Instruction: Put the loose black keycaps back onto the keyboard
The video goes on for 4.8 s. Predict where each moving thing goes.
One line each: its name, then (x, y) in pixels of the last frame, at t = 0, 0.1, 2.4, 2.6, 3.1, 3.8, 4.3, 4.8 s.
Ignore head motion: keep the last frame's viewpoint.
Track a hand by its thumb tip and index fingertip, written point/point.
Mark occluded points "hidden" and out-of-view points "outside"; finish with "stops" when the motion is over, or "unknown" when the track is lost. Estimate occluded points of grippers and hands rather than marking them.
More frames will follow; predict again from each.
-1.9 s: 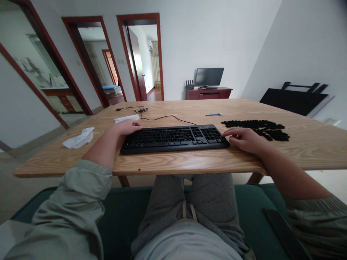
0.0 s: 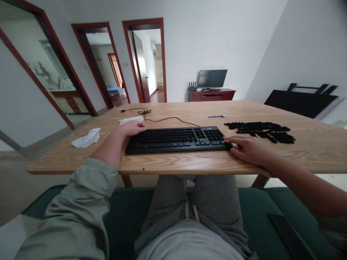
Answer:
long black keycap with metal bar: hidden hidden (271, 116) (232, 119) (222, 126) (220, 128) (223, 132) (223, 134)
right hand: (231, 148)/(223, 143) (231, 148)/(223, 141) (272, 121)/(273, 117) (232, 123)/(230, 119) (223, 129)/(221, 125) (221, 133)/(218, 127) (224, 137)/(219, 133) (223, 137)/(220, 135)

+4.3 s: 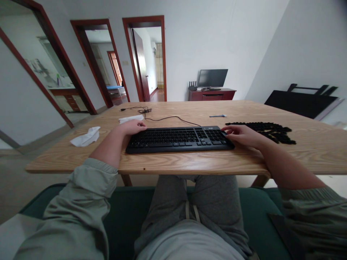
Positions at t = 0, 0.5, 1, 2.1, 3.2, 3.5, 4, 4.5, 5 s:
long black keycap with metal bar: (224, 132) (223, 134) (223, 133) (224, 129) (261, 146) stops
wide black keycap: hidden hidden hidden hidden (290, 141) (287, 130) (221, 128) (216, 132) (213, 138)
right hand: (225, 137)/(221, 133) (225, 137)/(222, 135) (223, 135)/(222, 133) (225, 128)/(225, 130) (296, 146)/(294, 144) (287, 132)/(288, 133) (221, 123)/(216, 129) (216, 134)/(214, 133) (215, 140)/(212, 141)

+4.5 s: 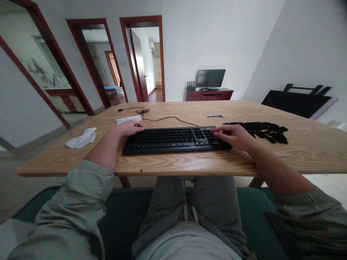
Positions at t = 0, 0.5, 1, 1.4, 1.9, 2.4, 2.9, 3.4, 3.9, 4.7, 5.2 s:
wide black keycap: (214, 132) (211, 138) (211, 139) (216, 138) (211, 139) (212, 140) (211, 140) (212, 139) (211, 137) (211, 139) (212, 141)
right hand: (214, 134)/(211, 133) (212, 140)/(210, 141) (213, 141)/(210, 141) (218, 140)/(216, 139) (215, 141)/(210, 141) (216, 144)/(208, 142) (214, 145)/(207, 142) (214, 141)/(210, 140) (214, 139)/(210, 138) (214, 143)/(209, 142) (214, 145)/(207, 143)

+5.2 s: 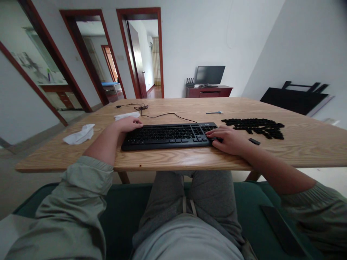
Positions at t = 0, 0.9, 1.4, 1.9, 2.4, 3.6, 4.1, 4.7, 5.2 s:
small black keycap: hidden (278, 138) (278, 137) (247, 129) (213, 130) (213, 135) stops
right hand: (211, 142)/(205, 140) (273, 133)/(270, 130) (280, 144)/(278, 140) (252, 130)/(245, 129) (211, 132)/(209, 129) (214, 137)/(211, 136) stops

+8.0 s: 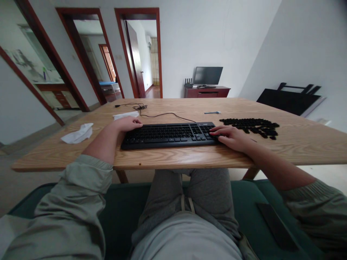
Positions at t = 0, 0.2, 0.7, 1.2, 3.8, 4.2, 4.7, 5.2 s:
small black keycap: hidden hidden hidden hidden (219, 126) (217, 125) (214, 132) (215, 132)
right hand: (218, 137)/(209, 136) (218, 137)/(209, 136) (218, 137)/(208, 135) (216, 140)/(208, 135) (219, 124)/(214, 125) (218, 123)/(215, 126) (213, 131)/(215, 134) (214, 133)/(215, 135)

